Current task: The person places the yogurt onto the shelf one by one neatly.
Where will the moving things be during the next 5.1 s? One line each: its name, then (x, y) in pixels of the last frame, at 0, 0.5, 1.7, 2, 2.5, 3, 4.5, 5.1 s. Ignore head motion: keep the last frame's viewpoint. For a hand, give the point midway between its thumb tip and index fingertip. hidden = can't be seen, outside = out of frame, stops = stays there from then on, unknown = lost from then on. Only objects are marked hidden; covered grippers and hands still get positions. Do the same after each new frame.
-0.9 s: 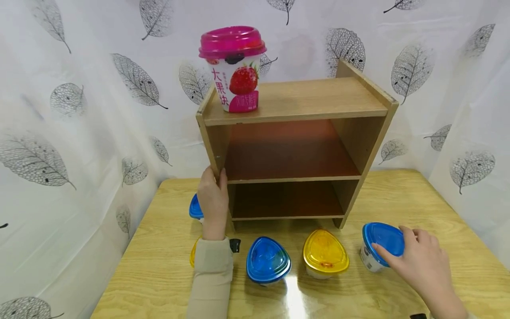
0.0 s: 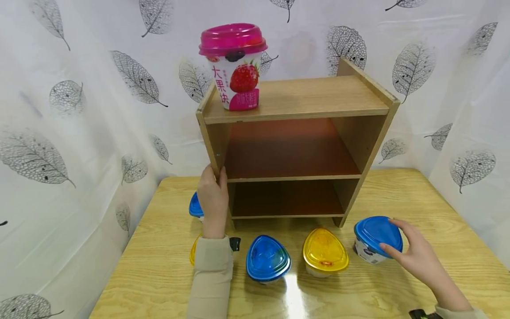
right hand: (384, 232) (397, 232) (391, 217) (400, 226) (399, 232) (398, 227) (397, 232) (395, 224)

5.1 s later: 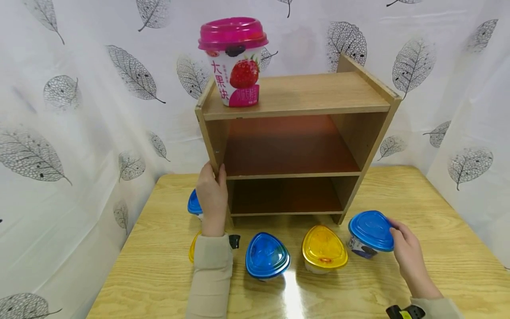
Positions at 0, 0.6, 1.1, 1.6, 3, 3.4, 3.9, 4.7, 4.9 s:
blue-lidded yogurt cup: (370, 234) (368, 232) (368, 232) (368, 231) (370, 230) (374, 222) (384, 212) (395, 191) (398, 182)
right hand: (393, 221) (387, 216) (389, 226) (378, 235) (367, 236) (371, 226) (381, 217) (387, 195) (389, 187)

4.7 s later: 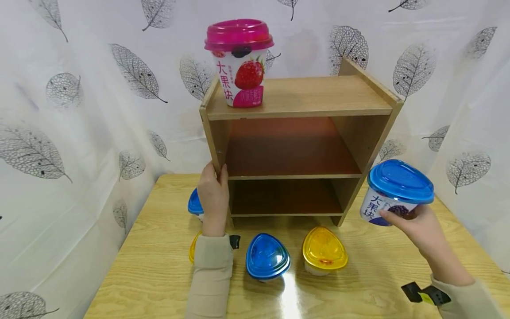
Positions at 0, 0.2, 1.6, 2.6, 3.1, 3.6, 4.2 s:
blue-lidded yogurt cup: (395, 193) (399, 184) (422, 136) (410, 91) (405, 62) (380, 57) (367, 60)
right hand: (387, 197) (390, 189) (409, 142) (397, 101) (392, 73) (370, 69) (361, 70)

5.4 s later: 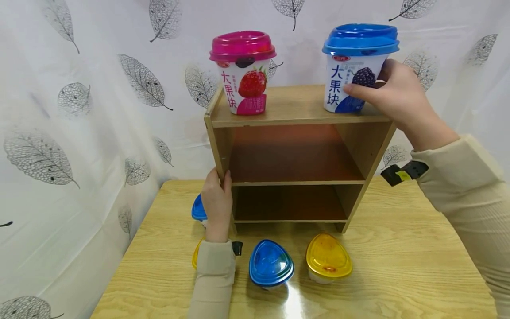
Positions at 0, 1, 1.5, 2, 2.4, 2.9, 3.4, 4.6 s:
right hand: (356, 75) (356, 71) (385, 88) (386, 128) (366, 162) (352, 192) (345, 213) (321, 252)

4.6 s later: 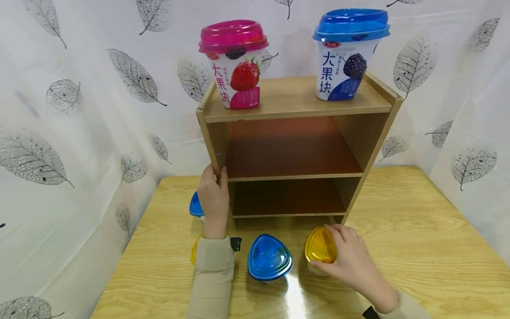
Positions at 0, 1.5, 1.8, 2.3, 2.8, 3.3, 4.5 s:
yellow-lidded yogurt cup: (324, 250) (326, 247) (326, 247) (326, 246) (327, 243) (327, 243) (327, 239)
right hand: (319, 246) (322, 242) (321, 242) (323, 242) (329, 236) stops

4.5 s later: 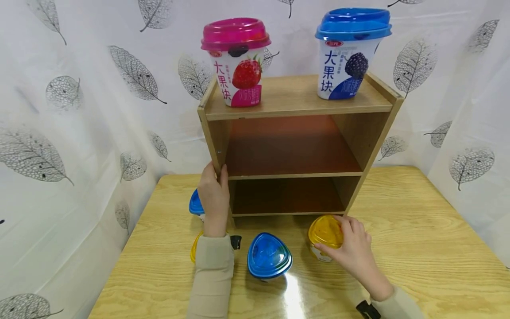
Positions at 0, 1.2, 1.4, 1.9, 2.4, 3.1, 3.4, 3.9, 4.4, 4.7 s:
right hand: (325, 232) (323, 233) (325, 233) (328, 233) (327, 232) (333, 232) (338, 232) (339, 232) (339, 229) (337, 234)

